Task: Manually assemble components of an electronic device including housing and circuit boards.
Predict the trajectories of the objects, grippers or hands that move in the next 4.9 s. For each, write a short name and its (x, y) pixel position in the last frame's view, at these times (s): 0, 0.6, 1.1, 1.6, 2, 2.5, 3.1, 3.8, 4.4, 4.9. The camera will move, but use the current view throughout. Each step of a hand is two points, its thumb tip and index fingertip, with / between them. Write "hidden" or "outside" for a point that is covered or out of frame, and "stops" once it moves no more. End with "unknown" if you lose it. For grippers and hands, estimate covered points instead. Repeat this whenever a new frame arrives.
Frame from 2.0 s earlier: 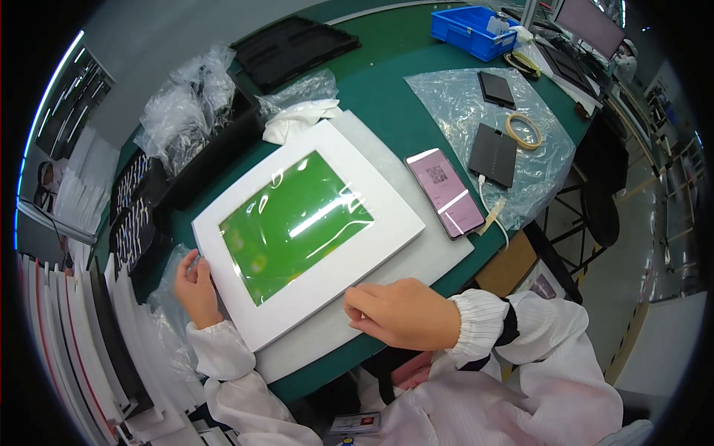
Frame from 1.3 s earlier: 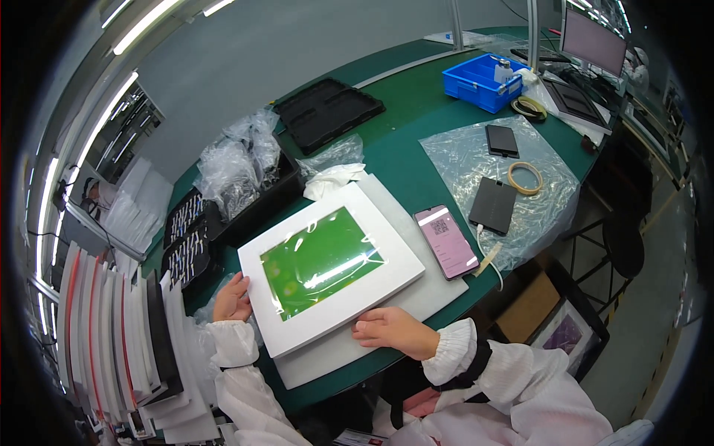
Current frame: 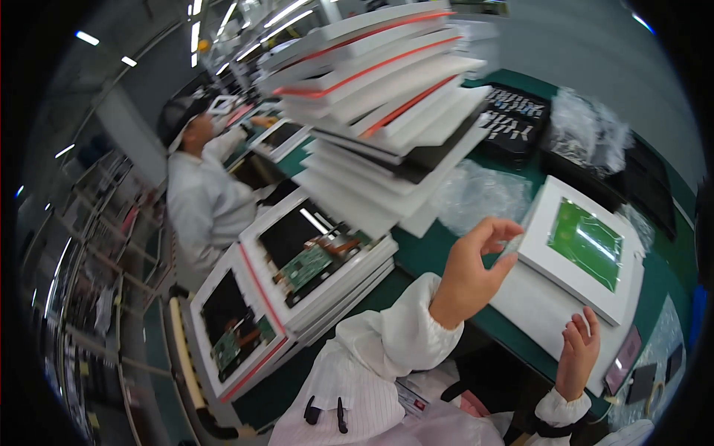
white housing with screen and circuit boards: (232, 323) (232, 323) (232, 327) (230, 329) (221, 321) (175, 297) (433, 354) (588, 295) (572, 291) (552, 323)
left hand: (510, 257)/(513, 230) (235, 375)/(229, 376) (229, 383)/(225, 389) (246, 372)/(240, 371) (235, 368)/(226, 359) (170, 354)/(163, 357) (359, 426)/(343, 425) (506, 295)/(523, 294) (490, 298)/(507, 296) (447, 288)/(469, 299)
right hand: (574, 322)/(583, 308) (561, 315)/(573, 302) (561, 316)/(572, 300) (561, 317)/(571, 301) (562, 320)/(572, 303) (560, 323)/(570, 307) (545, 367)/(516, 339) (578, 376)/(590, 355) (560, 387)/(568, 368) (597, 372)/(600, 341)

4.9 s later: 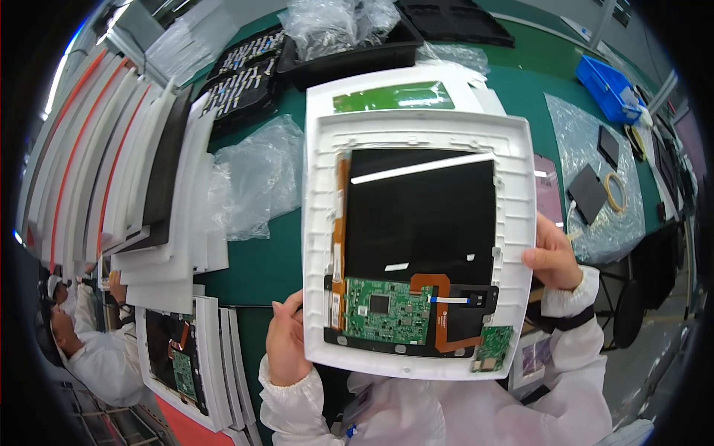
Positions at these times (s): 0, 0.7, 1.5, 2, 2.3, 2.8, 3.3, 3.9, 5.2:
white framed display with green screen film: (393, 98) (393, 98) (393, 98) (393, 98) (393, 124) (393, 121) (394, 120) (431, 84) (525, 89)
white housing with screen and circuit boards: (417, 243) (402, 247) (396, 302) (396, 304) (397, 299) (397, 297) (395, 291) (393, 291) (390, 213)
left hand: (273, 304)/(310, 287) (290, 313)/(310, 298) (300, 356)/(316, 352) (312, 361)/(318, 351) (314, 361)/(319, 349) (312, 357)/(316, 345) (310, 355)/(314, 345) (307, 358)/(313, 348) (292, 260)/(309, 261)
right hand: (526, 256)/(502, 209) (515, 246)/(492, 200) (490, 293)/(487, 251) (497, 131)/(500, 129) (467, 103)/(484, 126) (469, 107)/(482, 121) (459, 111)/(480, 131) (510, 75)/(503, 66) (555, 98)/(547, 89)

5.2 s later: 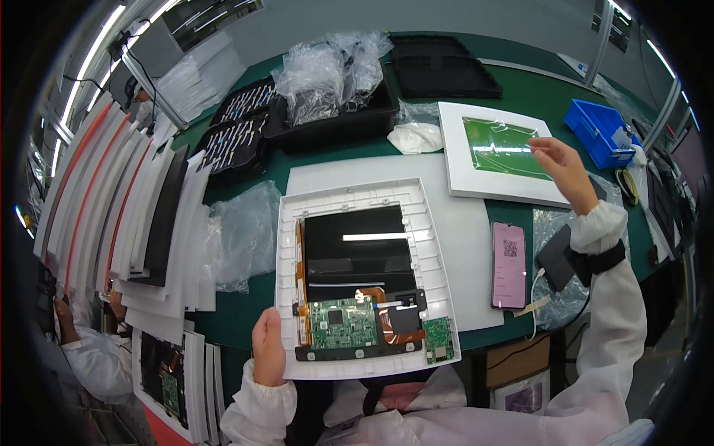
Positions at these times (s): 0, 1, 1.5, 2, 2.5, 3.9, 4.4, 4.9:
left hand: (268, 311)/(284, 313) (305, 321)/(306, 301) (306, 323)/(306, 303) (306, 323)/(309, 308) (346, 324)/(344, 309) (345, 289)/(341, 295) (339, 290)/(296, 251) (357, 296)/(312, 250)
right hand: (534, 156)/(528, 147) (392, 300)/(393, 294) (392, 301)/(397, 301) (388, 299)/(395, 301) (382, 292)/(391, 293) (377, 287)/(385, 286) (378, 289)/(386, 294) (379, 291)/(386, 295)

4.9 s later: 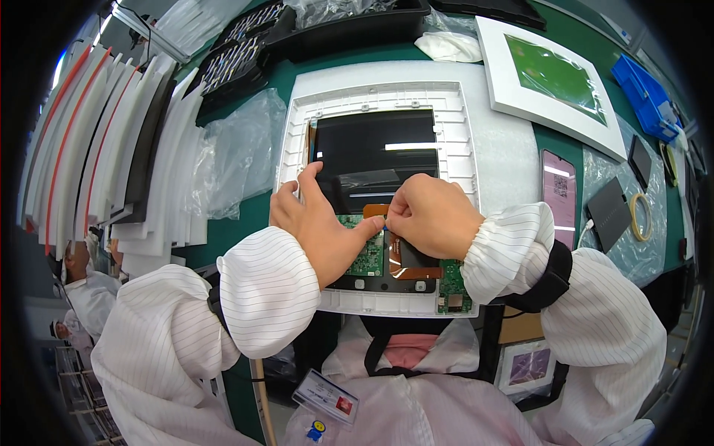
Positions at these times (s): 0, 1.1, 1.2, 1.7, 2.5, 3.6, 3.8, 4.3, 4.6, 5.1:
left hand: (366, 224)/(312, 165) (261, 349)/(251, 335) (318, 352)/(310, 336) (361, 268)/(352, 263) (276, 344)/(279, 342) (248, 382)/(250, 381) (263, 368)/(263, 366) (285, 357)/(281, 353) (294, 354)/(290, 349) (282, 356)/(283, 354)
right hand: (394, 219)/(403, 224) (510, 277)/(508, 269) (497, 271)/(499, 261) (489, 292)/(494, 280) (327, 355)/(317, 342) (251, 344)/(249, 344) (265, 335)/(260, 335) (271, 331)/(267, 324) (273, 334)/(276, 327) (292, 333)/(308, 340)

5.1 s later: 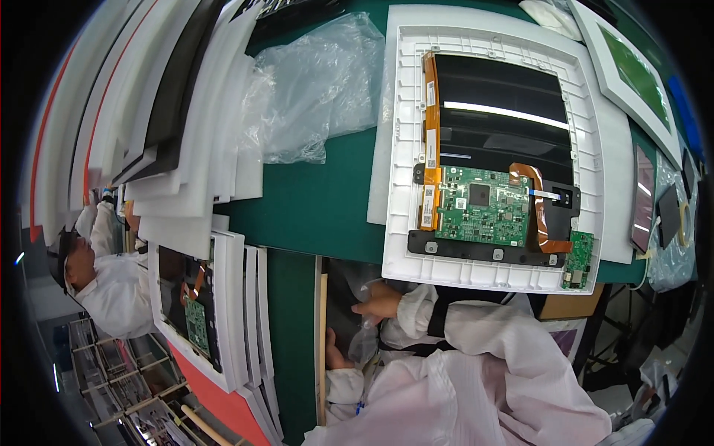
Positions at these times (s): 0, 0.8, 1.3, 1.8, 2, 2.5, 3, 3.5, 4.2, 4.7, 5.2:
black plastic back cover: (341, 312) (367, 326) (370, 290) (414, 283) (462, 281) (539, 291) (558, 324) (611, 420) hidden (660, 356) (666, 175)
clear plastic bag: (359, 312) (393, 328) (386, 301) (445, 293) (495, 291) (546, 307) (559, 343) (644, 375) (697, 201) (697, 217) (697, 217)
left hand: (328, 325)/(326, 321) (355, 349)/(361, 343) (404, 288)/(412, 284) (395, 284)/(404, 278) (432, 273)/(433, 260) (495, 267)/(502, 261) (541, 320)/(527, 299) (544, 351)/(541, 350) (529, 330)/(532, 326) (555, 382)/(569, 366) (588, 321)/(593, 268)
right hand: (351, 303)/(365, 310) (447, 316)/(440, 298) (460, 319)/(460, 316) (508, 285)/(501, 278) (571, 294)/(541, 295) (586, 337)/(592, 339) (562, 371)/(563, 365) outside unknown

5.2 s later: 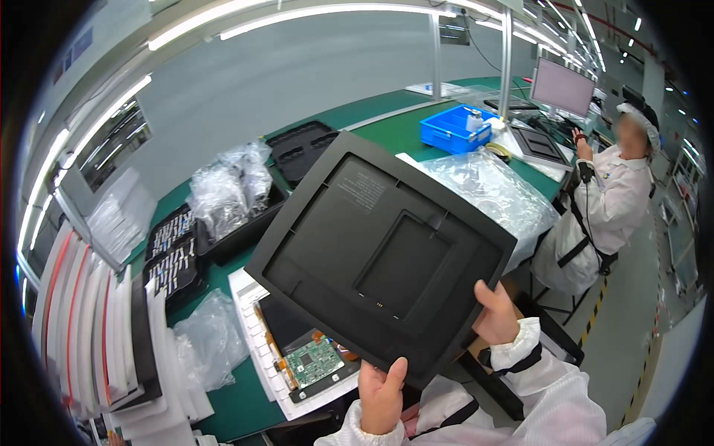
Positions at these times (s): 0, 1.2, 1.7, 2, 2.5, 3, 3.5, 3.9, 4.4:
white housing with screen and circuit boards: (296, 346) (296, 346) (296, 346) (296, 346) (296, 346) (296, 346) (296, 346) (352, 375) (328, 312)
black plastic back cover: (379, 256) (491, 285) (440, 249) (348, 264) (300, 277) (289, 292) (221, 288) (223, 291) (194, 289)
left hand: (405, 360)/(391, 337) (352, 347)/(316, 309) (277, 266)/(267, 257) (227, 278)/(238, 264) (165, 314)/(199, 292) (176, 338)/(194, 321) (149, 393)/(155, 373) (147, 398)/(152, 382) (141, 407)/(144, 388)
right hand: (482, 280)/(469, 262) (476, 353)/(474, 370) (439, 307)/(442, 335) (420, 222)/(412, 246) (395, 185)/(391, 207) (376, 195)/(372, 210) (361, 277)/(364, 273) (359, 267)/(355, 271) (388, 352)/(378, 331)

